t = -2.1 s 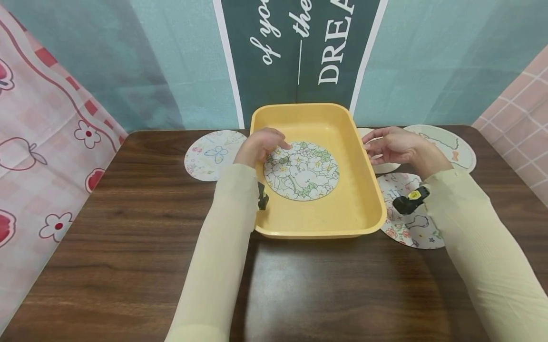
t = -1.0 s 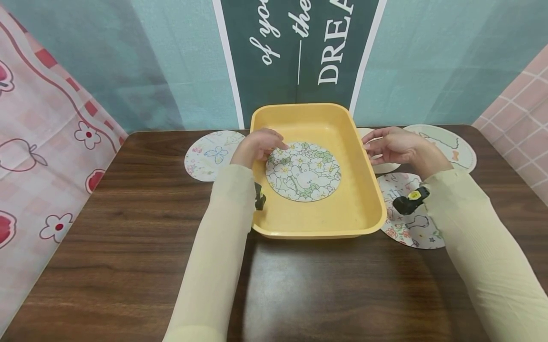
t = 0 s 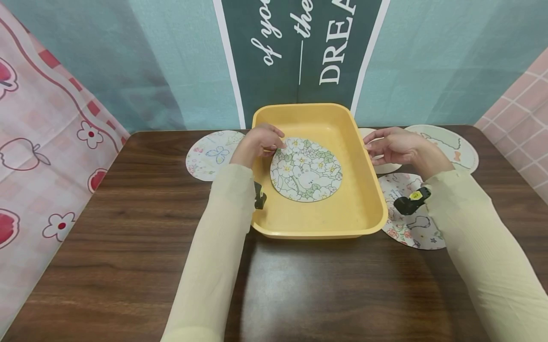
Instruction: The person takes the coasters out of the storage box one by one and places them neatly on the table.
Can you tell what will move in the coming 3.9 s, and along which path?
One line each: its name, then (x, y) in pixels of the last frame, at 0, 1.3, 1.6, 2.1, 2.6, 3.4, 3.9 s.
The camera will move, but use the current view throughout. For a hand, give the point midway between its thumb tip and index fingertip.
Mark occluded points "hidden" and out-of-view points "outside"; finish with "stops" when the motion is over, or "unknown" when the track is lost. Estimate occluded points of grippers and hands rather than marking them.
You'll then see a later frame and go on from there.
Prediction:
round green floral coaster with white bunny: (306, 170) (307, 169) (308, 169) (307, 170) (307, 171) (308, 165) (306, 155)
left hand: (290, 141) (293, 141) (293, 141) (294, 143) (293, 144) (292, 135) (294, 125)

